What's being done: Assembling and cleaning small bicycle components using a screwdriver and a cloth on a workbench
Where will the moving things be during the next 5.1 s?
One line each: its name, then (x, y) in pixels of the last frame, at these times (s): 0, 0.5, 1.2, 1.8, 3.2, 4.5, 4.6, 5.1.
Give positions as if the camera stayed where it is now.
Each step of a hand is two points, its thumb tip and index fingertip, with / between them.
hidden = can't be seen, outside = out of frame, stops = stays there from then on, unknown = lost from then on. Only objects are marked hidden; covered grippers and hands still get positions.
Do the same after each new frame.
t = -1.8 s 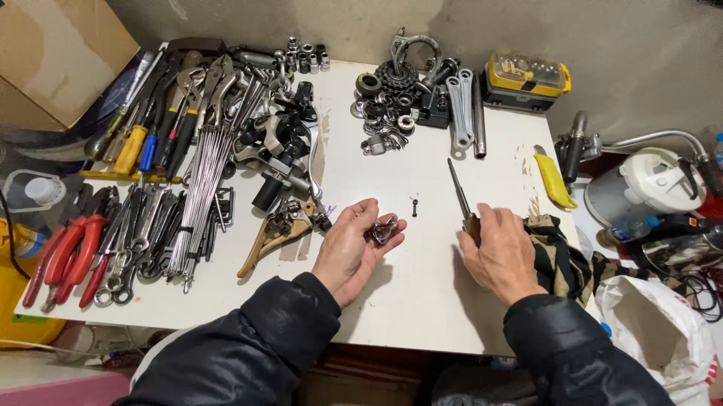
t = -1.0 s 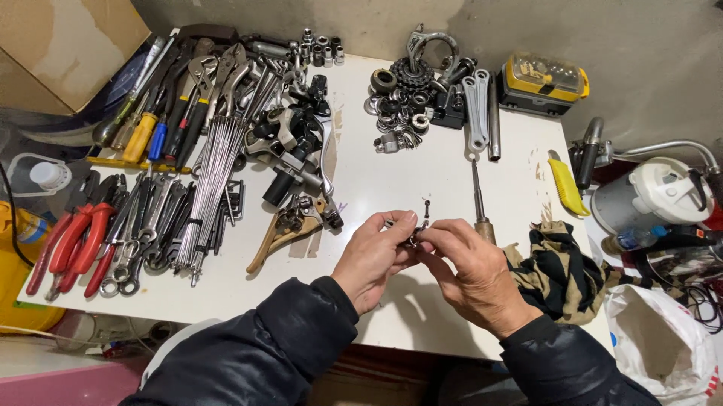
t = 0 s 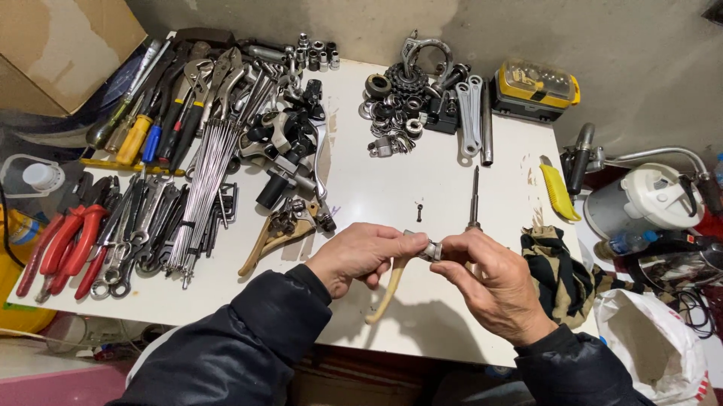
brake lever with tan handle: (398, 266) (405, 265) (410, 267) (410, 265) (408, 266) (378, 246) stops
small curved metal clamp piece: (434, 250) (442, 249) (441, 244) (439, 238) (440, 242) (421, 227) (429, 226) (438, 222)
left hand: (428, 237)/(418, 256) (428, 232)/(427, 251) (429, 233)/(432, 243) (423, 230)/(428, 240) (425, 234)/(430, 233) (392, 209)/(391, 210) stops
right hand: (433, 265)/(442, 254) (446, 263)/(448, 246) (443, 254)/(447, 238) (445, 256)/(443, 235) (444, 258)/(439, 244) (427, 234)/(423, 233) (432, 227)/(428, 227) (445, 212)/(441, 209)

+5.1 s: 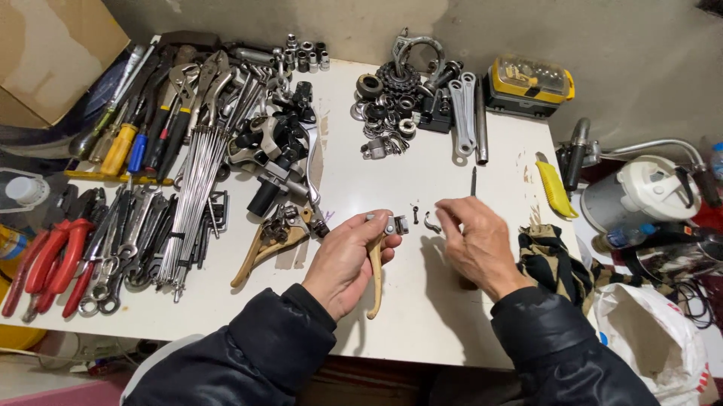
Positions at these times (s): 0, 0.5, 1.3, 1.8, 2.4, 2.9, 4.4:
wooden-handled screwdriver: (473, 188) (473, 188) (478, 225) (489, 227) (507, 216) (497, 211) (501, 197)
brake lever with tan handle: (375, 251) (387, 259) (398, 271) (404, 271) (408, 272) (407, 272) (417, 275)
left hand: (383, 212)/(389, 215) (401, 254)/(395, 239) (410, 268)/(406, 251) (415, 269)/(419, 257) (417, 270)/(422, 258) (417, 270)/(421, 258) (425, 270)/(430, 261)
right hand: (440, 213)/(435, 210) (487, 234)/(499, 226) (477, 254)/(487, 216) (488, 252)/(500, 221) (505, 238)/(520, 211) (488, 232)/(501, 213) (482, 228)/(507, 228)

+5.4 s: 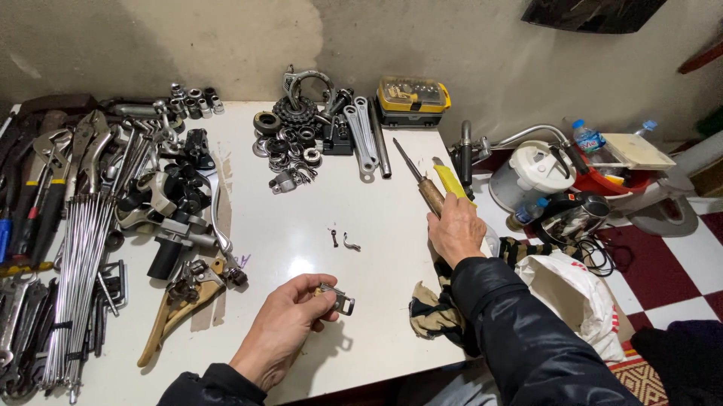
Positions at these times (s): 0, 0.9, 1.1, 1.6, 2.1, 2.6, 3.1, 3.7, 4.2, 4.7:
brake lever with tan handle: (329, 299) (321, 318) (318, 317) (330, 340) (319, 350) (323, 329) (330, 347) (326, 342) (318, 342) (304, 315)
black and tan cloth: (438, 310) (447, 304) (433, 292) (353, 322) (307, 312) (355, 296) (351, 328) (329, 314) (315, 314) (342, 296)
left hand: (333, 295)/(338, 284) (331, 281)/(334, 285) (326, 280)/(329, 280) (350, 284)/(349, 287) (337, 288)/(344, 274) (335, 276)/(334, 283) (354, 286)/(349, 289) (339, 281)/(340, 277) (331, 275)/(335, 277) (306, 263)/(308, 265)
right hand: (429, 217)/(449, 205) (448, 295)/(446, 274) (452, 268)/(449, 243) (370, 294)/(362, 286) (348, 319)/(340, 276) (390, 272)/(385, 233) (363, 285)/(365, 261) (358, 303)/(350, 256) (354, 303)/(340, 281) (385, 275)/(386, 256)

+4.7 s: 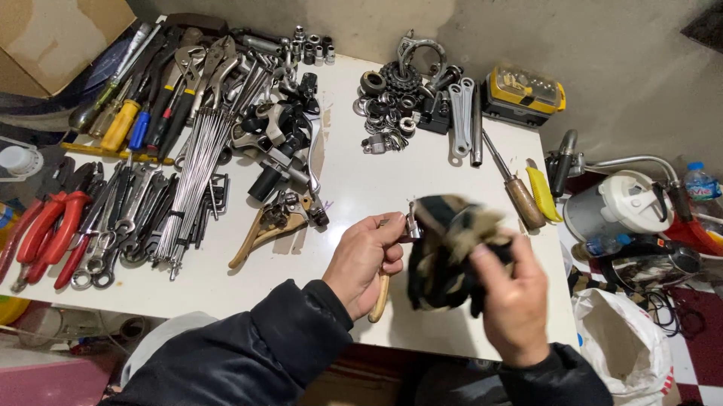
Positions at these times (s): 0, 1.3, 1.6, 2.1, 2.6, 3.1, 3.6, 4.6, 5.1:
brake lever with tan handle: (387, 265) (394, 296) (394, 292) (391, 289) (402, 297) (423, 264) (427, 265) (394, 302) (394, 288)
black and tan cloth: (452, 253) (439, 280) (435, 266) (444, 267) (458, 272) (462, 274) (457, 288) (449, 295) (458, 278)
left hand: (402, 218)/(402, 221) (432, 244)/(426, 245) (422, 234)/(423, 239) (425, 229)/(425, 237) (442, 247)/(436, 239) (446, 249)/(437, 244) (445, 253)/(435, 245) (437, 252)/(425, 250) (421, 234)/(418, 237)
right hand: (478, 251)/(481, 234) (443, 266)/(447, 254) (439, 271)/(434, 260) (451, 267)/(449, 234) (466, 267)/(459, 227) (473, 273)/(470, 228) (464, 271)/(469, 245) (450, 283)/(450, 262) (468, 271)/(468, 236)

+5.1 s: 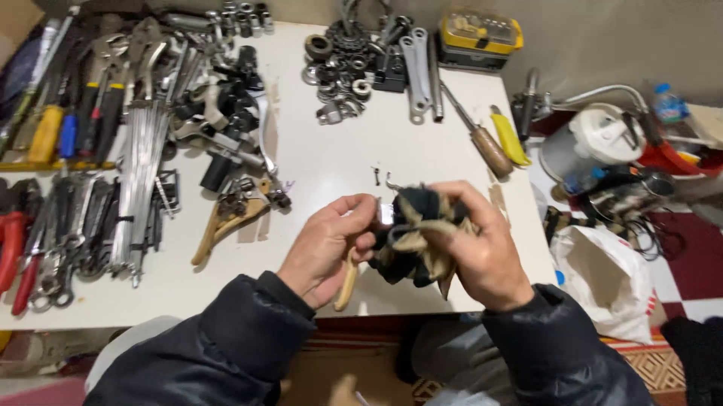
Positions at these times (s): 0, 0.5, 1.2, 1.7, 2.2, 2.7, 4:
brake lever with tan handle: (355, 257) (361, 253) (380, 233) (379, 231) (377, 228) (376, 225) hidden
black and tan cloth: (418, 237) (431, 228) (413, 245) (405, 254) (409, 248) (425, 227) (368, 246)
left hand: (373, 197)/(375, 201) (382, 203)/(385, 204) (382, 209)/(383, 217) (374, 208)/(377, 219) (389, 194)/(386, 205) (378, 180)/(369, 193) (351, 203)/(368, 199)
right hand: (426, 228)/(423, 192) (440, 205)/(443, 183) (414, 211)/(414, 204) (409, 245)/(394, 227) (416, 235)/(408, 219) (441, 181)/(432, 182) (356, 224)/(360, 195)

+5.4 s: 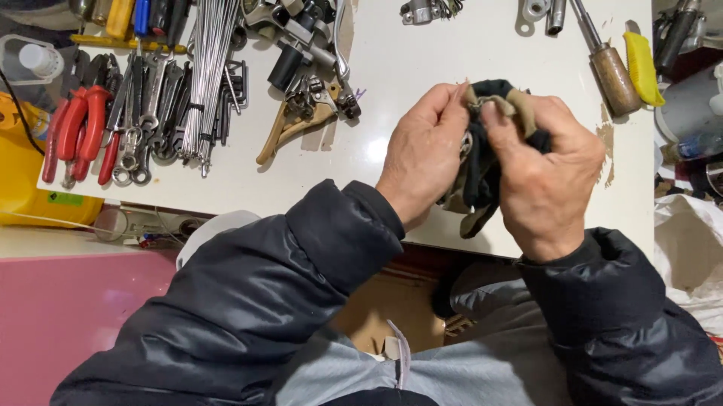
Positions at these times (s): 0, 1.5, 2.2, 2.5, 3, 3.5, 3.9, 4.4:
brake lever with tan handle: (464, 147) hidden hidden hidden hidden hidden (451, 161) (455, 159)
black and tan cloth: (489, 152) (514, 166) (520, 164) (524, 170) (522, 177) (525, 176) (521, 199) (519, 204)
left hand: (464, 90)/(479, 116) (506, 139)/(526, 102) (515, 144)/(531, 100) (518, 157)/(537, 100) (515, 148)/(536, 109) (513, 145)/(532, 101) (503, 184)/(538, 122) (498, 183)/(534, 120)
right hand: (488, 108)/(487, 103) (525, 119)/(518, 115) (546, 97)/(530, 92) (540, 125)/(538, 104) (541, 126)/(537, 100) (545, 121)/(522, 106) (509, 160)/(522, 146) (506, 162)/(531, 158)

